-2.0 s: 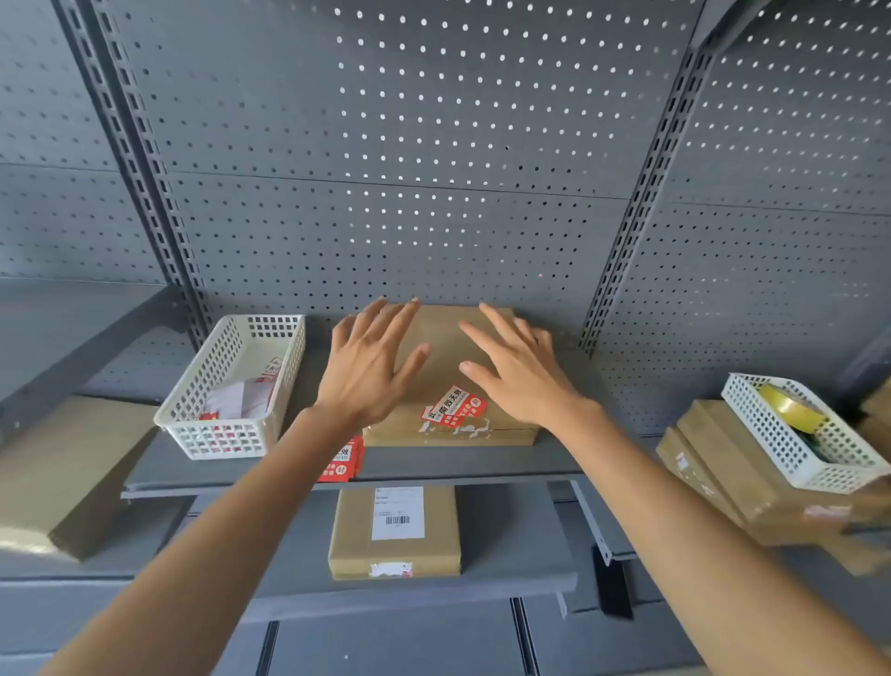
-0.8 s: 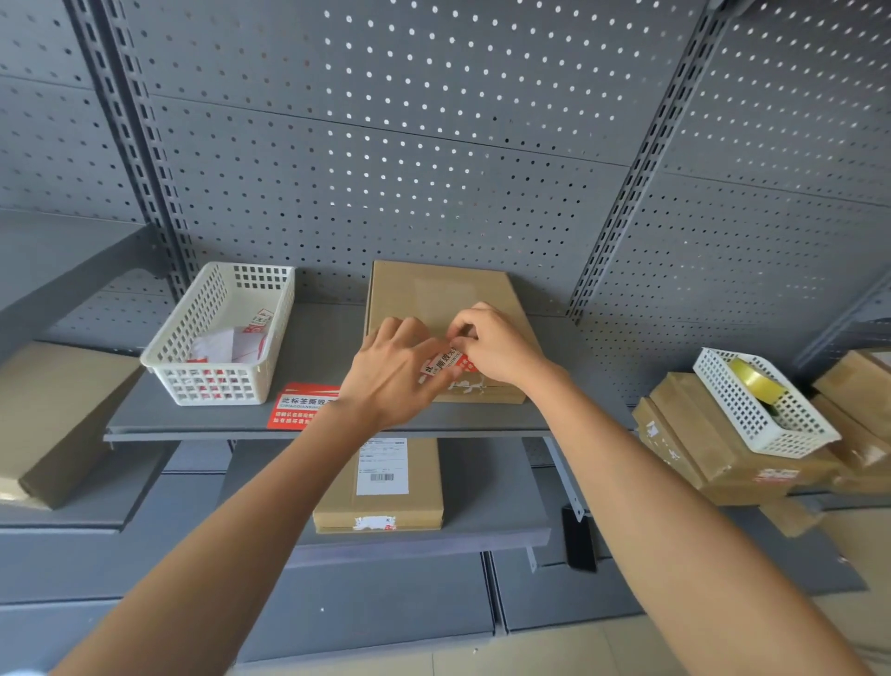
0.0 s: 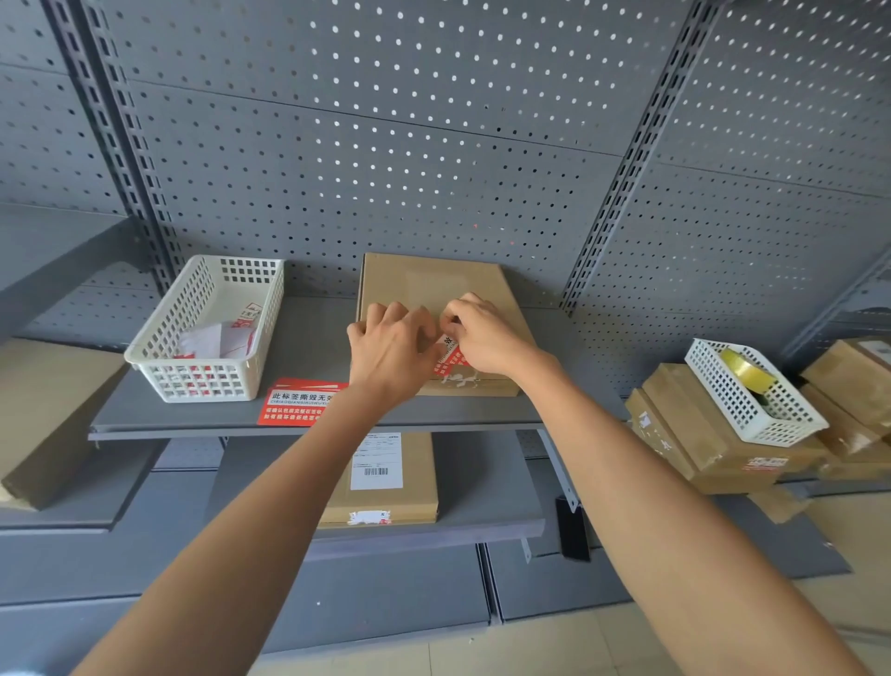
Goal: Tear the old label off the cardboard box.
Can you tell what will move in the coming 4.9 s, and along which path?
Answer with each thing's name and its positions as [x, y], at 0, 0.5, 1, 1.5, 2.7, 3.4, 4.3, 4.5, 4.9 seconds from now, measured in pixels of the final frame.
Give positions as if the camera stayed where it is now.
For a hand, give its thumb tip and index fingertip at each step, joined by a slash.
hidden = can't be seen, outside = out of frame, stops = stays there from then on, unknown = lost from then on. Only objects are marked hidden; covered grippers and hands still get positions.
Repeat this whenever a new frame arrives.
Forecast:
left hand: [442, 341]/[432, 337] [429, 331]/[438, 338] [430, 330]/[436, 335] [434, 329]/[441, 330] [431, 333]/[437, 329] [434, 331]/[437, 335] [433, 345]/[435, 334] [428, 354]/[428, 316] [427, 359]/[425, 333]
right hand: [460, 326]/[447, 336] [451, 323]/[443, 334] [461, 348]/[461, 348] [464, 336]/[466, 349] [464, 351]/[469, 358] [465, 351]/[469, 361] [464, 350]/[466, 356] [465, 348]/[468, 352] [434, 350]/[437, 353]

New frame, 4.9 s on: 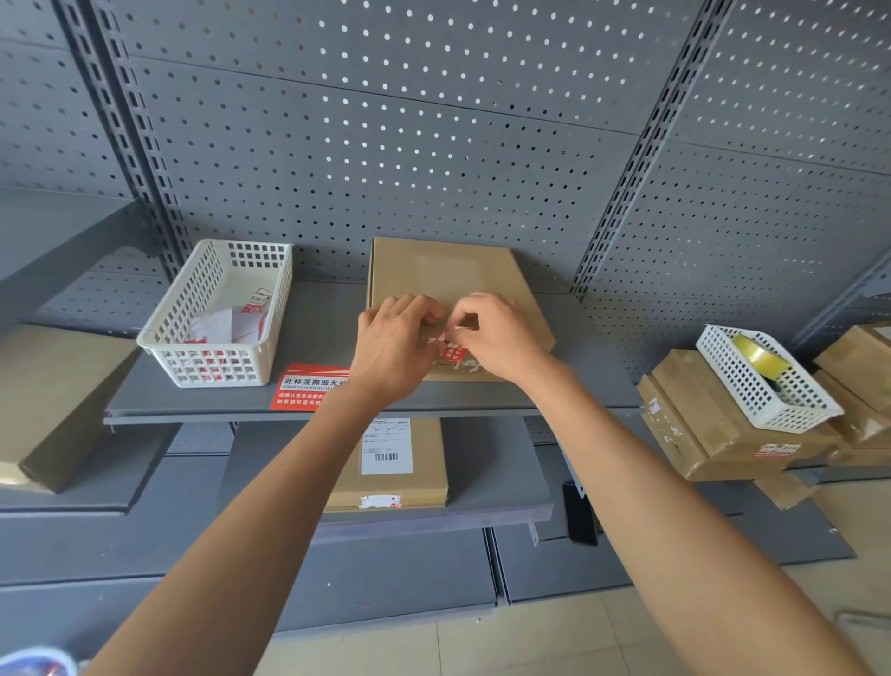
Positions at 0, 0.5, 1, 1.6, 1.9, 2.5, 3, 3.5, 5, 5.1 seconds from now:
old red and white label: [451, 350] [451, 349] [450, 348] [453, 351] [454, 355] [448, 360] [467, 342] [462, 345] [471, 332] [468, 329]
left hand: [439, 344]/[438, 318] [434, 353]/[431, 334] [430, 351]/[430, 336] [424, 349]/[429, 337] [424, 353]/[430, 344] [424, 370]/[428, 349] [441, 353]/[437, 352] [444, 350]/[434, 351] [467, 325]/[456, 303] [487, 325]/[479, 313]
right hand: [446, 335]/[450, 338] [454, 329]/[451, 337] [455, 334]/[450, 339] [456, 342]/[452, 343] [457, 350]/[453, 353] [458, 366]/[459, 370] [453, 360]/[464, 316] [466, 355]/[470, 327] [489, 324]/[486, 328] [487, 320]/[482, 324]

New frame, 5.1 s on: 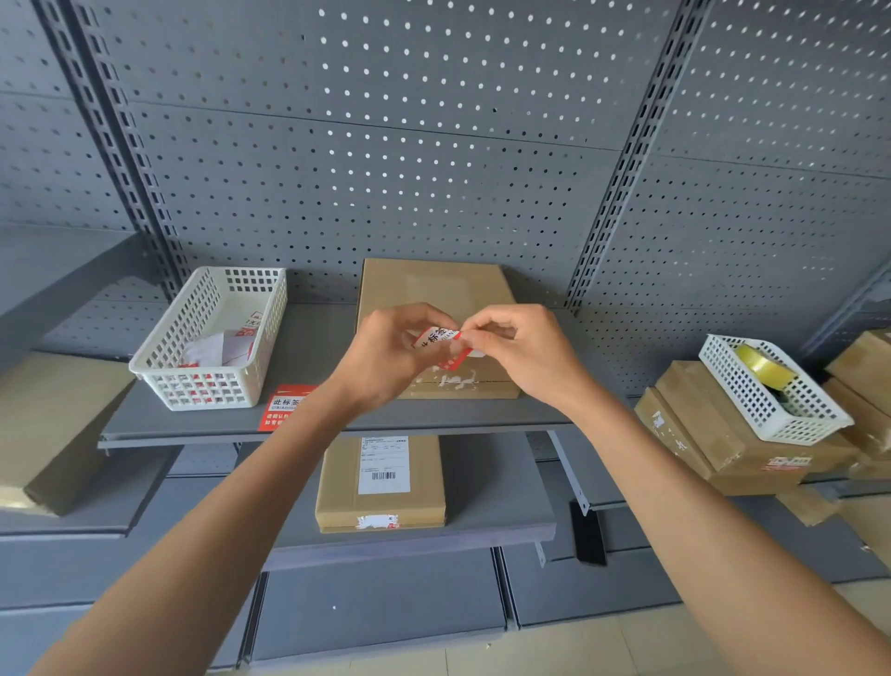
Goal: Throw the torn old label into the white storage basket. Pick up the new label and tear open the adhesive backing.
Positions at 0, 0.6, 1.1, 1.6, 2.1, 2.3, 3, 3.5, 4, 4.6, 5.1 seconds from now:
old red and white label: [445, 347] [488, 299] [537, 290] [542, 300] [481, 290] [433, 282] [207, 274] [230, 314] hidden hidden hidden
new red and white label: [284, 413] [284, 413] [284, 413] [284, 413] [284, 413] [284, 413] [284, 413] [284, 413] [284, 413] [284, 413] [304, 412]
left hand: [462, 343]/[456, 331] [490, 295]/[477, 301] [524, 282]/[525, 301] [538, 306]/[529, 312] [467, 291]/[462, 299] [413, 282]/[418, 288] [175, 282]/[181, 285] [188, 317]/[188, 317] [225, 307]/[226, 310] [260, 360]/[264, 368] [282, 444]/[284, 426]
right hand: [465, 338]/[460, 342] [517, 286]/[502, 283] [539, 292]/[543, 290] [547, 302]/[538, 304] [485, 285]/[482, 290] [438, 281]/[432, 276] [229, 264]/[230, 263] [227, 305]/[227, 300] [261, 327]/[256, 322] [306, 408]/[306, 393] [328, 440]/[327, 419]

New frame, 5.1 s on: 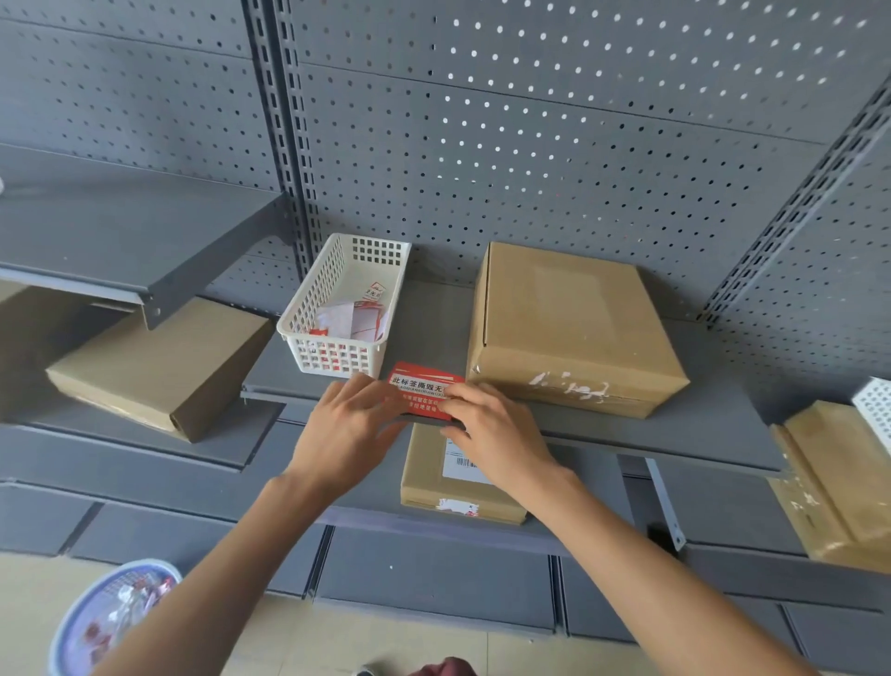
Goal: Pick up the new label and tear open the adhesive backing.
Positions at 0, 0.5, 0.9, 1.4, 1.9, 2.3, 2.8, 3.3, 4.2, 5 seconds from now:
new red and white label: [422, 396] [424, 398] [431, 397] [471, 299] [595, 216] [682, 161] [707, 154] [708, 150] [731, 124] [726, 144]
left hand: [399, 424]/[404, 407] [402, 421]/[404, 406] [401, 386]/[400, 389] [432, 294]/[440, 302] [568, 249]/[566, 215] [657, 166]/[632, 122] [689, 152]/[662, 104] [691, 150]/[666, 100] [710, 148]/[717, 148] [710, 151]/[706, 164]
right hand: [444, 428]/[444, 407] [449, 415]/[447, 411] [460, 384]/[461, 385] [512, 315]/[509, 305] [646, 250]/[653, 241] [749, 202]/[758, 187] [772, 198]/[771, 194] [767, 189]/[761, 191] [720, 155]/[712, 160] [709, 171]/[707, 177]

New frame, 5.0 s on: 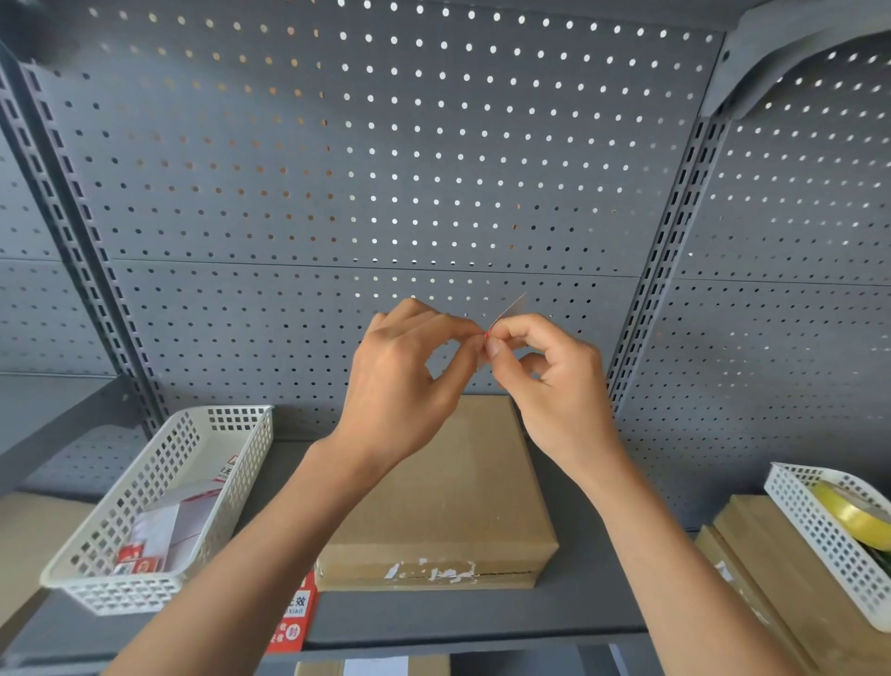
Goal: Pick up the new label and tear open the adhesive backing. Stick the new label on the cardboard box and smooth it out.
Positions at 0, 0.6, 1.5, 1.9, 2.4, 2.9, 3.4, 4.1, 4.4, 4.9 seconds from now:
new red and white label: [501, 318] [459, 321] [429, 286] [410, 288] [276, 325] [67, 386] outside [158, 401] [276, 408] [354, 399]
white backing paper with red border: hidden [486, 326] [522, 301] [528, 304] [467, 320] [226, 376] [136, 507] [153, 527] [159, 535] [159, 535]
left hand: [476, 335]/[481, 343] [426, 327]/[440, 336] [368, 294]/[386, 300] [342, 299]/[359, 303] [229, 339]/[241, 345] [1, 408]/[16, 400] outside [129, 420]/[137, 424] [265, 409]/[257, 427] [373, 420]/[368, 420]
right hand: [493, 344]/[487, 353] [514, 347]/[510, 353] [571, 324]/[563, 321] [579, 325]/[573, 328] [484, 343]/[478, 346] [244, 393]/[234, 401] [146, 497]/[153, 509] [214, 412]/[214, 421] [287, 391]/[289, 409] [393, 403]/[387, 409]

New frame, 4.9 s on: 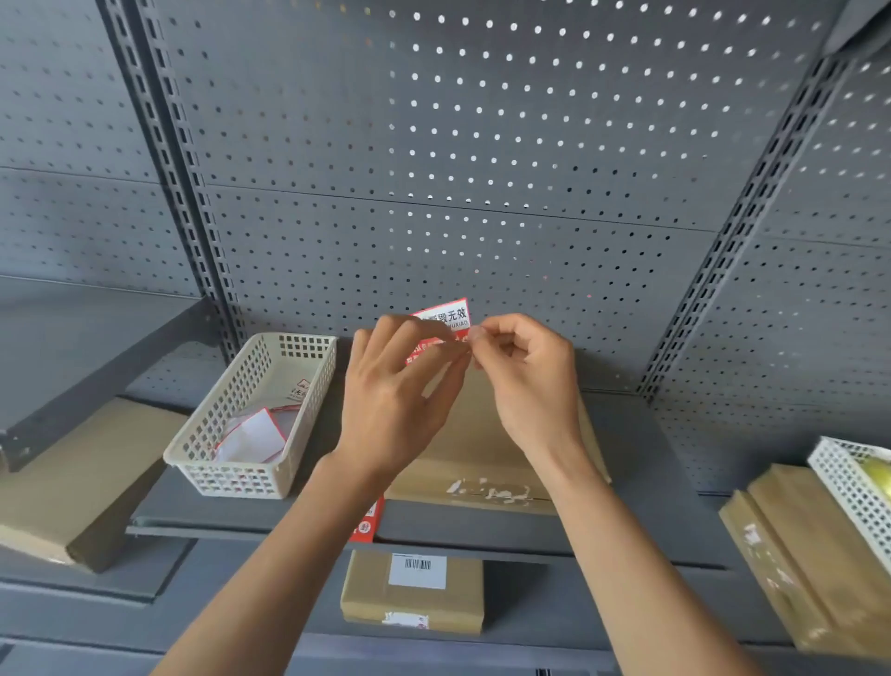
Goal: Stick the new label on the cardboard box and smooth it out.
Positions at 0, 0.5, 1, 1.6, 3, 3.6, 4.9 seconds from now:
new red and white label: [440, 325] [498, 342] [510, 358] [508, 374] [506, 460] [511, 452] [518, 398]
large brown cardboard box: [487, 439] [487, 439] [487, 439] [487, 439] [487, 439] [498, 418] [515, 376]
left hand: [458, 345]/[451, 346] [465, 344]/[460, 348] [468, 352]/[467, 364] [466, 365]/[464, 377] [474, 453]/[473, 456] [474, 440]/[477, 446] [478, 382]/[473, 404]
right hand: [475, 332]/[471, 337] [551, 346]/[549, 353] [571, 356]/[570, 358] [575, 378]/[571, 383] [547, 459]/[544, 467] [553, 452]/[549, 462] [558, 399]/[562, 407]

